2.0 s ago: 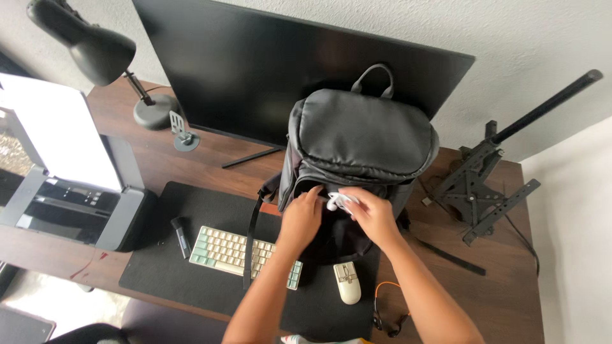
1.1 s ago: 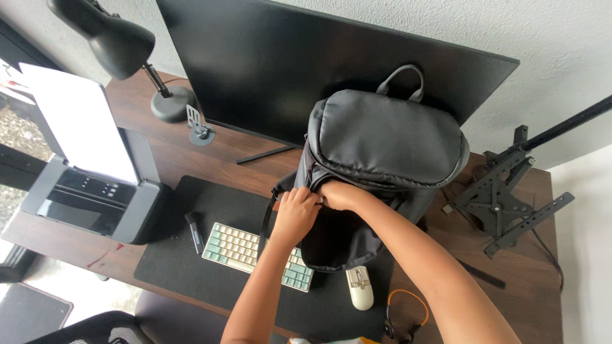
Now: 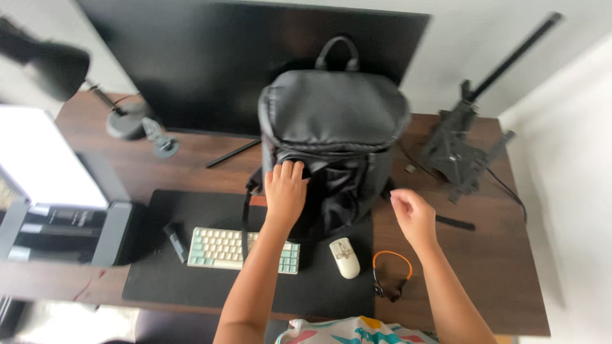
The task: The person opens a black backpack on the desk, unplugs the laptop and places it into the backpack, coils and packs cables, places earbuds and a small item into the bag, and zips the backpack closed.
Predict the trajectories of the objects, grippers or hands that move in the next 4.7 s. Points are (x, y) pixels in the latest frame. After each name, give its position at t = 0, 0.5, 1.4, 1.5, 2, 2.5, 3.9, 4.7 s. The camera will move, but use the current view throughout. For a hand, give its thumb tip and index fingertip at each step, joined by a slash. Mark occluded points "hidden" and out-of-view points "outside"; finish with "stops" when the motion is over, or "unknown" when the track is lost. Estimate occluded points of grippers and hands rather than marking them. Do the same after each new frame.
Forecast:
orange and black neckband headphones: (391, 272) (390, 267) (439, 224) (426, 220) (356, 162) (325, 162) hidden hidden
left hand: (306, 180)/(302, 171) (403, 232)/(401, 231) (414, 232)/(417, 221) (409, 228)/(414, 220) (337, 176)/(344, 165) (320, 226)/(312, 207) (307, 174)/(303, 165) (378, 202)/(384, 190)
right hand: (390, 202)/(390, 196) (403, 263)/(416, 263) (456, 232)/(456, 222) (443, 238)/(442, 222) (379, 164)/(369, 151) (348, 161)/(343, 164) (365, 186)/(364, 183) (379, 199)/(377, 200)

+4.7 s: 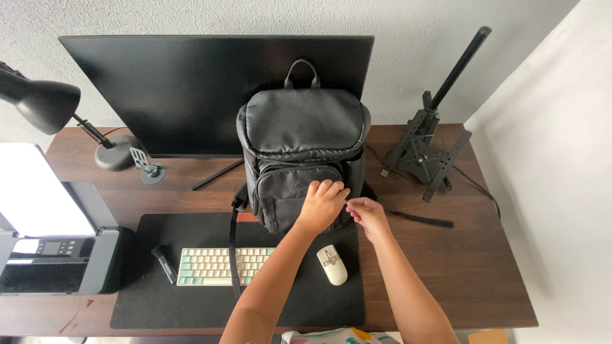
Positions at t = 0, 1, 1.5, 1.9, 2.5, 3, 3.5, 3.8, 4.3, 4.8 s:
black backpack: (303, 158) (304, 163) (298, 162) (308, 162) (307, 160) (311, 157) (314, 156) (311, 157) (296, 192) (296, 192)
left hand: (344, 201)/(348, 189) (355, 209)/(352, 204) (344, 183)/(342, 182) (338, 184)/(336, 184) (281, 185)/(280, 187) (259, 191)/(260, 194) (241, 197)/(242, 198) (251, 214)/(258, 210) (289, 206)/(273, 206) (457, 207)/(458, 203)
right hand: (350, 202)/(349, 202) (346, 213)/(350, 211) (342, 218)/(347, 217) (342, 192)/(345, 183) (322, 191)/(326, 180) (295, 190)/(297, 184) (264, 187)/(263, 180) (267, 186)/(267, 181) (340, 199)/(339, 195) (483, 211)/(486, 206)

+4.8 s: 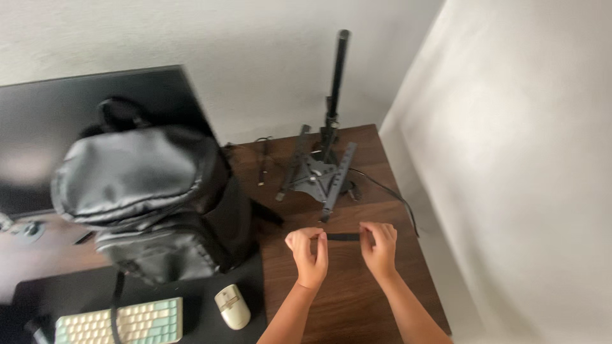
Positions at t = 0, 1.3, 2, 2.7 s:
black laptop charger cable: (393, 194) (396, 201) (400, 199) (397, 236)
left hand: (322, 234)/(321, 231) (386, 197)/(388, 192) (390, 193)/(391, 190) (405, 223)/(399, 223)
right hand: (362, 229)/(362, 225) (389, 220)/(390, 218) (390, 229)/(392, 219) (415, 232)/(419, 225)

